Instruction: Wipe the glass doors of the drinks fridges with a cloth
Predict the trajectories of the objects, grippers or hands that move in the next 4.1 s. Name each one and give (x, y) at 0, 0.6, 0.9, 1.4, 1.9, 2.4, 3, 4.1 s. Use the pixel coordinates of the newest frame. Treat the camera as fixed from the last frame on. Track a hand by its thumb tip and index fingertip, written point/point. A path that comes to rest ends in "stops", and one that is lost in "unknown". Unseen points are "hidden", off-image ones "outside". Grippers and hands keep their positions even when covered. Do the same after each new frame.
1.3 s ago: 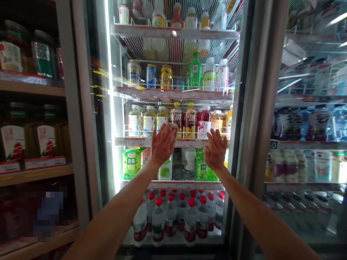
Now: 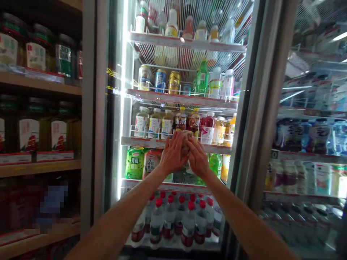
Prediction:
small pale cleaning cloth: (185, 142) (229, 143) (190, 141) (185, 144) (189, 149) (187, 150) (189, 156) (199, 160)
left hand: (188, 155)/(182, 135) (168, 151)/(163, 137) stops
right hand: (192, 153)/(188, 140) (220, 152)/(222, 142) (191, 153)/(189, 143) (189, 156)/(184, 146) (193, 160)/(189, 149) (190, 162)/(186, 151) (192, 170)/(188, 159) (199, 173)/(197, 162)

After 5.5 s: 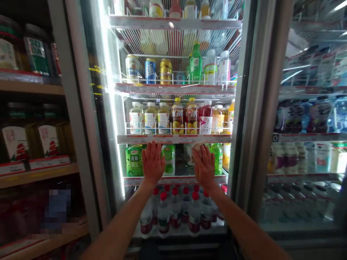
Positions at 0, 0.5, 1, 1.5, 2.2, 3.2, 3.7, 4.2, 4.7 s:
small pale cleaning cloth: (197, 149) (186, 148) (177, 148) (168, 156) (147, 140) (103, 164) (110, 130) (118, 109) (156, 101)
left hand: (163, 156)/(160, 144) (163, 159)/(159, 146) (162, 160)/(160, 147) (153, 167)/(151, 154) (122, 171)/(113, 158) (90, 172)/(82, 158) (100, 141)/(91, 127) (109, 126)/(101, 113) (138, 117)/(132, 104)
right hand: (199, 161)/(197, 149) (187, 160)/(185, 148) (184, 156)/(178, 146) (174, 163)/(164, 156) (151, 154)/(142, 145) (111, 172)/(98, 168) (120, 137)/(105, 130) (127, 115)/(114, 108) (161, 112)/(152, 101)

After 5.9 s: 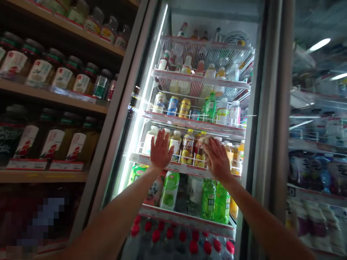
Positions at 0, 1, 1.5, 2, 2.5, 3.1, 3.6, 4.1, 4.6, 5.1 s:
small pale cleaning cloth: (205, 143) (216, 147) (227, 146) (239, 145) (215, 142) (199, 142) (203, 141) (194, 139) (195, 148) (179, 135)
left hand: (173, 146)/(169, 133) (173, 146)/(169, 132) (173, 146)/(169, 133) (173, 146)/(169, 132) (173, 146)/(169, 133) (193, 146)/(197, 134) (205, 147)/(205, 137) (197, 145)/(196, 134) (193, 153)/(195, 142) (175, 137)/(175, 127)
right hand: (212, 152)/(207, 140) (217, 159)/(216, 146) (218, 157)/(220, 144) (224, 154)/(228, 140) (210, 154)/(210, 140) (196, 152)/(203, 136) (224, 154)/(230, 141) (209, 146)/(215, 133) (208, 149)/(212, 135) (208, 147)/(211, 135)

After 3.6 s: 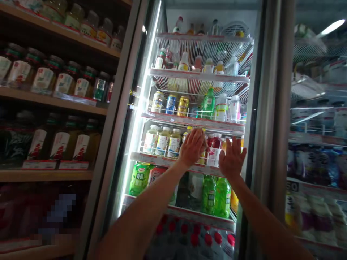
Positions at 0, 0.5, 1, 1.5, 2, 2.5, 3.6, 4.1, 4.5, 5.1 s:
small pale cleaning cloth: (200, 138) (191, 137) (193, 145) (176, 133) (179, 138) (181, 146) (172, 137) (179, 135) (193, 132) (189, 141)
left hand: (202, 144)/(202, 134) (194, 143)/(193, 132) (191, 150)/(192, 140) (172, 136)/(172, 126) (175, 144)/(177, 134) (176, 153)/(181, 143) (173, 146)/(177, 136) (178, 145)/(182, 134) (192, 140)/(196, 129) (185, 152)/(192, 142)
right hand: (222, 150)/(227, 137) (206, 143)/(212, 130) (205, 147)/(209, 132) (205, 144)/(208, 132) stops

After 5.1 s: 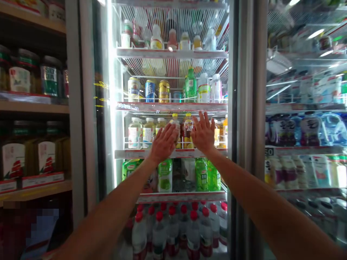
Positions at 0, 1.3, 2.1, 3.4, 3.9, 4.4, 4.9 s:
small pale cleaning cloth: (174, 128) (120, 125) (165, 133) (131, 116) (137, 128) (126, 135) (121, 136)
left hand: (172, 141)/(178, 128) (132, 130)/(123, 118) (167, 144)/(170, 133) (144, 124)/(136, 111) (145, 138)/(140, 125) (135, 140)/(127, 129) (132, 141)/(124, 131)

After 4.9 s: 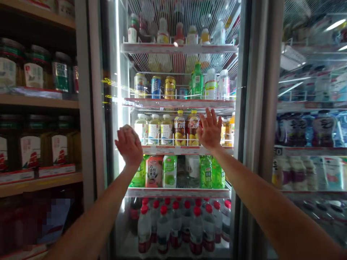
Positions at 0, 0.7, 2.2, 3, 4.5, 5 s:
small pale cleaning cloth: (128, 132) (175, 136) (166, 125) (222, 131) (190, 151) (197, 152)
left hand: (138, 138)/(130, 127) (175, 146)/(179, 136) (155, 150)/(147, 134) stops
right hand: (198, 127)/(199, 114) (198, 127)/(199, 114) (157, 135)/(154, 125) (216, 141)/(215, 129) (192, 163)/(187, 151) (200, 164)/(195, 153)

